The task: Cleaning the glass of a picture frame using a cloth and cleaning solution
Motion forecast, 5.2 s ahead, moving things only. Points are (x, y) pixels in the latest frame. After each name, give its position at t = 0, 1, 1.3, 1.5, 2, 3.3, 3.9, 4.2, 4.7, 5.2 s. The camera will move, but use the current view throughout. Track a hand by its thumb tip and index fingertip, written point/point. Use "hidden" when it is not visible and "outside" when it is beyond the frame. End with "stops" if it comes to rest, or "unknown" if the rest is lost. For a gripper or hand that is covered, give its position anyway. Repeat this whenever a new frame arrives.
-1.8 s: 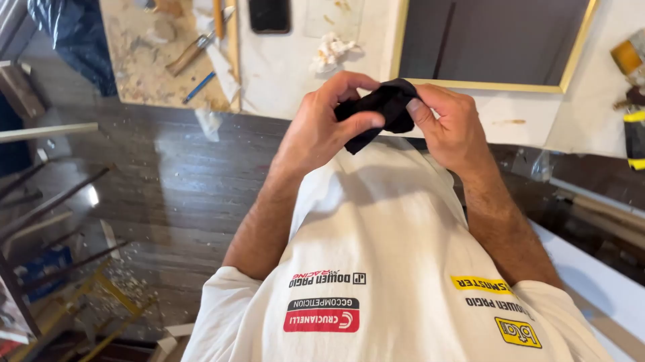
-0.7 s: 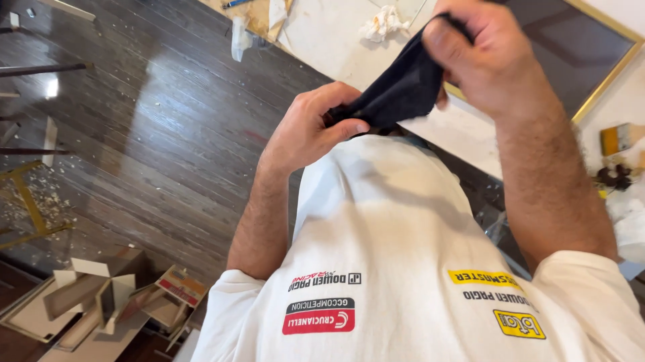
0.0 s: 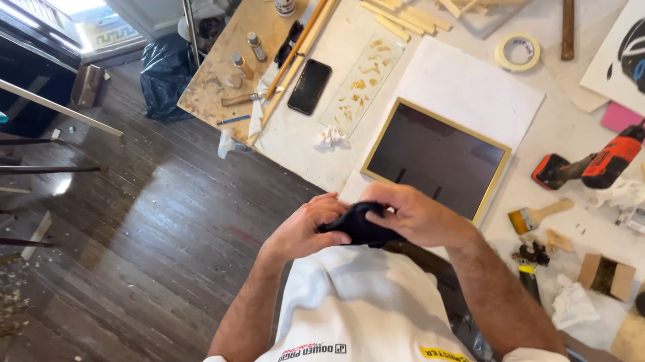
black cloth: (361, 224) (259, 198) (239, 198) (220, 183) (217, 197) (210, 209) (210, 182) (207, 189) (206, 196) (199, 198)
clear spray bottle: (228, 144) (228, 144) (228, 144) (228, 144) (228, 144) (214, 151) (298, 168) (293, 192) (284, 203) (273, 194)
left hand: (354, 244)/(333, 236) (244, 207)/(210, 169) (231, 223)/(225, 215) (168, 197)/(177, 169) (220, 197)/(209, 172) (203, 211)/(204, 208) (202, 198)/(191, 174) (209, 214)/(192, 185) (208, 222)/(185, 192) (202, 222)/(180, 195)
right hand: (365, 215)/(354, 209) (284, 200)/(278, 193) (255, 196)/(245, 184) (230, 145)/(226, 147) (216, 187)/(202, 162) (206, 138)/(212, 117) (275, 173)/(273, 134) (256, 187)/(261, 179) (241, 201)/(257, 210) (233, 189)/(242, 196)

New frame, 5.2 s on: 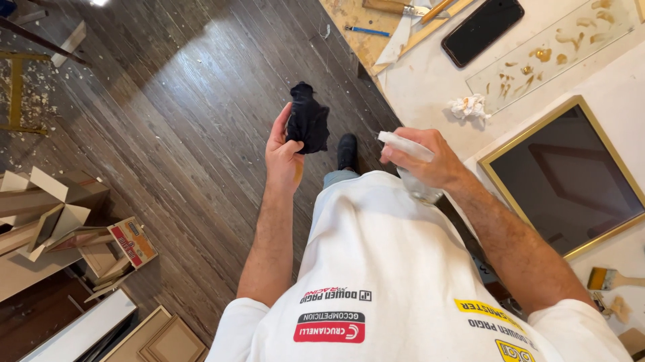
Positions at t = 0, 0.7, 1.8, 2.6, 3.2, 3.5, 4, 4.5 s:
black cloth: (307, 120) (279, 124) (361, 115) (525, 206) (515, 165) (502, 174) (515, 162) (514, 165)
clear spray bottle: (414, 168) (338, 83) (319, 18) stops
left hand: (301, 148)/(288, 107) (273, 146)/(262, 115) (344, 110)/(358, 88) (447, 167)/(443, 154) (415, 162)/(409, 157) (394, 158)/(389, 154) (329, 189)/(325, 188) (344, 181)/(340, 179)
right hand: (383, 150)/(387, 160) (318, 92)/(316, 54) (370, 123)/(372, 118) (520, 224)/(521, 209) (518, 182)/(514, 170) (508, 189)/(502, 182) (514, 176)/(515, 167) (509, 180)/(516, 170)

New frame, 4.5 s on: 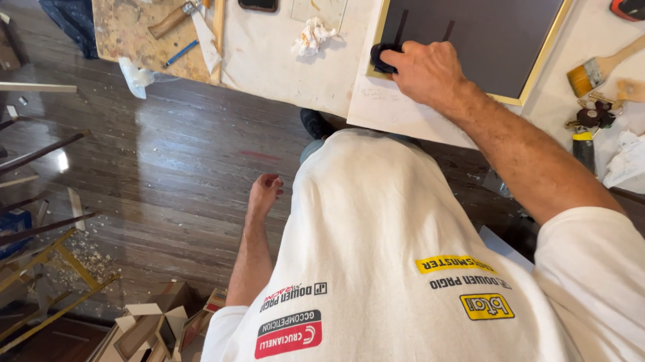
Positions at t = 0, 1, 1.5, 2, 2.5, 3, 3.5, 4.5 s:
black cloth: (384, 57) (382, 62) (395, 79) (378, 74) (394, 79) (382, 74) (375, 74) (384, 74)
right hand: (391, 74)/(390, 60) (407, 68)/(387, 63) (419, 83)/(393, 76) (403, 77)/(379, 73) (420, 80)/(401, 80) (405, 77)/(397, 82) (403, 75)/(391, 84) (413, 78)/(400, 88)

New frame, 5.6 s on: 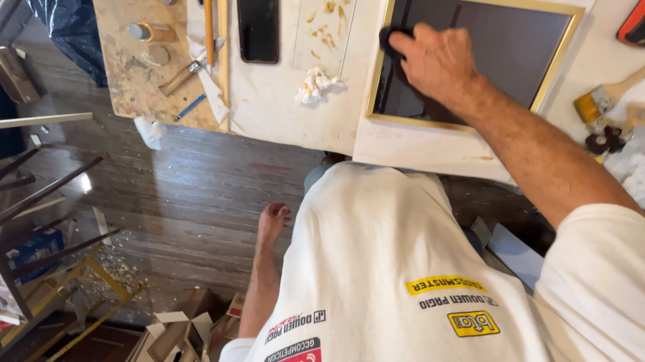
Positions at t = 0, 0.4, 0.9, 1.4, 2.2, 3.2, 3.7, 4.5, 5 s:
black cloth: (393, 40) outside outside (602, 32) (598, 59) (560, 135) (545, 167) (533, 155) (528, 155)
left hand: (285, 208)/(285, 205) (310, 194)/(308, 191) (313, 194)/(311, 191) (319, 173)/(318, 170) (343, 187)/(338, 184) (348, 189)/(344, 186) (334, 170)/(328, 166) (327, 170)/(320, 164) (356, 175)/(348, 172)
right hand: (407, 57)/(401, 46) (446, 9)/outside (443, 7)/outside (597, 46)/(605, 21) (583, 75)/(600, 55) unknown

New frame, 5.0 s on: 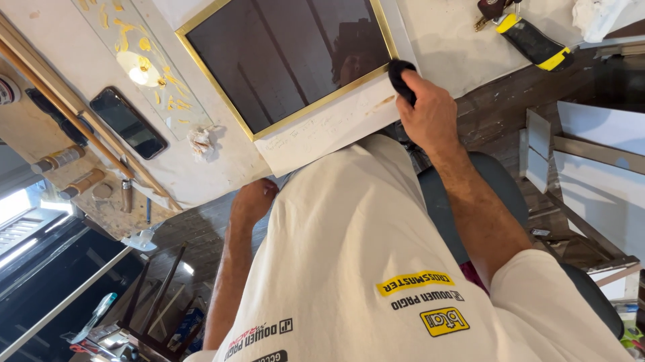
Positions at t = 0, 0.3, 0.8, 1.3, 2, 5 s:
left hand: (276, 191)/(276, 189) (274, 195)/(271, 190) (274, 204)/(270, 199) (272, 201)/(270, 196) (271, 199)/(268, 195) (194, 203)/(196, 189)
right hand: (403, 94)/(402, 76) (401, 93)/(401, 73) (399, 93)/(398, 73) (402, 89)/(399, 73) (404, 100)/(403, 79) outside

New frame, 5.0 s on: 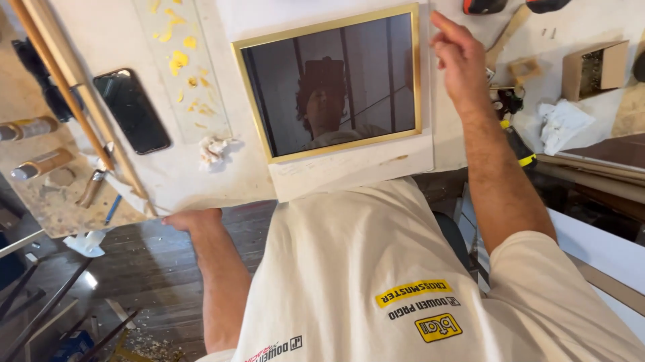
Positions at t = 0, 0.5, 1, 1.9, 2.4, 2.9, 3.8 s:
left hand: (181, 213)/(181, 197) (199, 220)/(184, 215) (158, 223)/(181, 214) (158, 223)/(177, 215) (182, 211)/(178, 212) (216, 217)/(191, 216) (195, 203)/(183, 218)
right hand: (439, 43)/(435, 13) (434, 36)/outside (435, 34)/(421, 7) (434, 34)/(419, 7) (436, 35)/(416, 7) (452, 34)/(445, 22) (439, 148)/(424, 129)

